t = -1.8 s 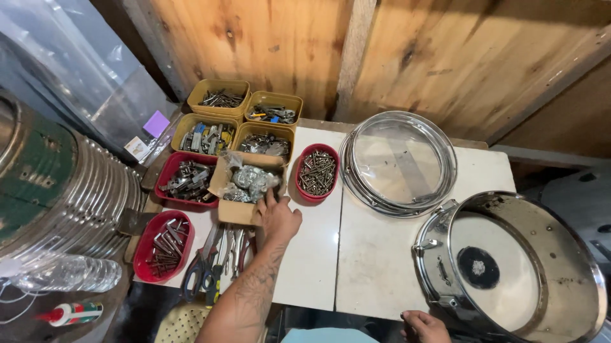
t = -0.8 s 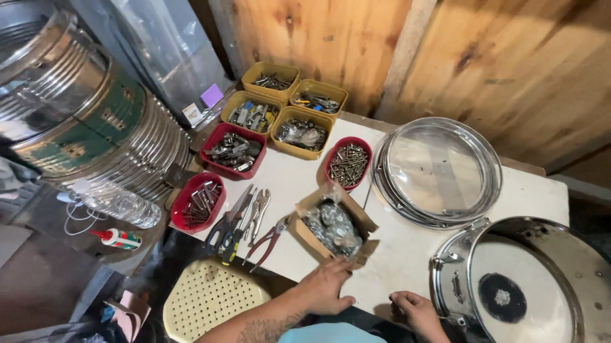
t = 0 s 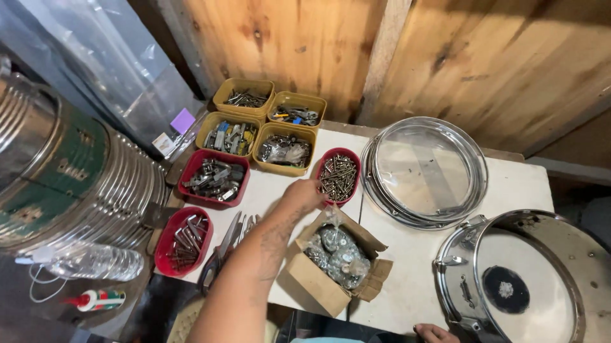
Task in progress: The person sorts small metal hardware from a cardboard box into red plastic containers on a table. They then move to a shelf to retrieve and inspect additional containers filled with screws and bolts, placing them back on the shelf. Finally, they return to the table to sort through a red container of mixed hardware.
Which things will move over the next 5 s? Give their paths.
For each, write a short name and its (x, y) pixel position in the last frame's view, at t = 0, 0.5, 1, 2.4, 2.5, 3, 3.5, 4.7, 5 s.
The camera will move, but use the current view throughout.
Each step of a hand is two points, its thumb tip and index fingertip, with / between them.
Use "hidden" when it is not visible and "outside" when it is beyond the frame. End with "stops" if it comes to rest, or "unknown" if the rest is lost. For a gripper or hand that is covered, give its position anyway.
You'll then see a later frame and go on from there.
red oval container of screws: (338, 177) (322, 188) (274, 192) stops
small metal lug nut: hidden hidden hidden (346, 277) (346, 279) (350, 282) (348, 283) (408, 330) (408, 329)
left hand: (331, 197)/(321, 186) (296, 182)/(296, 185) (248, 174)/(251, 169) (339, 272)/(337, 271) (339, 273)/(337, 272) (344, 281)/(339, 282) (343, 286)/(343, 278) (278, 174)/(280, 178) (275, 184)/(275, 182)

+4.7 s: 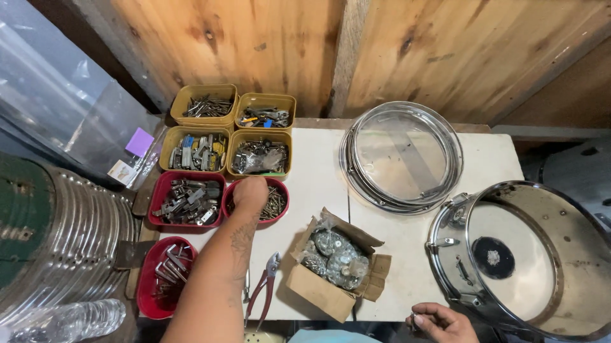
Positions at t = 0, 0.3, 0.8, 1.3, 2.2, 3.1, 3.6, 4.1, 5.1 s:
small metal lug nut: (412, 319) (413, 319) (420, 326) (418, 323) (415, 324) (414, 330) (402, 316) (408, 323) (365, 260)
left hand: (256, 185)/(259, 188) (256, 197)/(255, 195) (250, 196)/(257, 197) (253, 196)/(259, 188) (252, 200)/(256, 201) (256, 202)/(255, 201) (259, 195)/(252, 198) (254, 202)/(257, 201) (361, 276)/(361, 271)
right hand: (416, 319)/(413, 309) (416, 320)/(414, 310) (422, 326)/(419, 316) (421, 322)/(418, 313) (416, 323)/(414, 314) (418, 331)/(416, 323) (406, 316)/(403, 312) (413, 322)/(412, 318) (373, 265)/(372, 257)

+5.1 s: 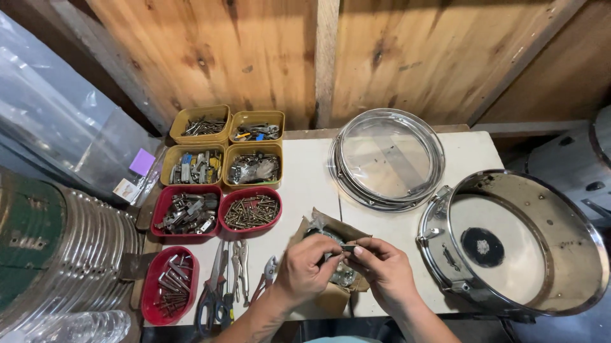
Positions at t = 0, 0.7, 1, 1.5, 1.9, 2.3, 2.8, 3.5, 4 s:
small metal lug nut: (349, 248) (347, 255) (346, 258) (389, 277) (420, 282) (398, 265) (395, 261) stops
small metal screw: (340, 248) (340, 254) (340, 257) (382, 276) (415, 282) (394, 267) stops
left hand: (342, 255)/(341, 250) (339, 259)/(337, 261) (342, 263)/(339, 256) (383, 280)/(380, 274) (414, 285)/(413, 281) (395, 268)/(393, 268) (386, 316)/(380, 317) (321, 268)/(320, 286) (287, 275)/(302, 263)
right hand: (357, 251)/(357, 244) (351, 259)/(352, 253) (350, 264)/(349, 256) (389, 281)/(388, 277) (434, 308)/(431, 298) outside/(478, 340) (462, 330)/(458, 322) (376, 276)/(378, 266) (345, 311)/(353, 266)

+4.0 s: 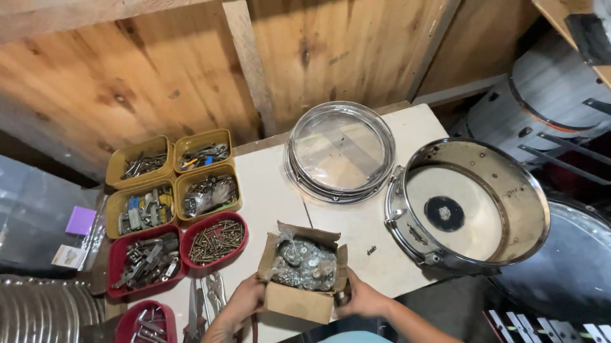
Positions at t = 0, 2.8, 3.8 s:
cardboard box of bagged washers: (304, 272) outside outside
left hand: (267, 298)/(280, 280) outside outside

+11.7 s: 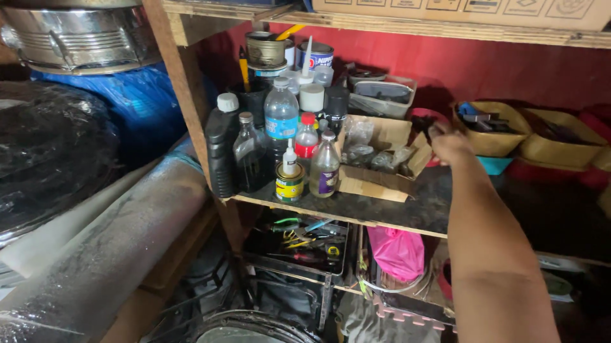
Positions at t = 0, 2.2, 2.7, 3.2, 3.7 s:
round red plastic tub: (427, 133) (419, 269) hidden hidden hidden
right hand: (427, 128)/(433, 124) outside outside outside outside

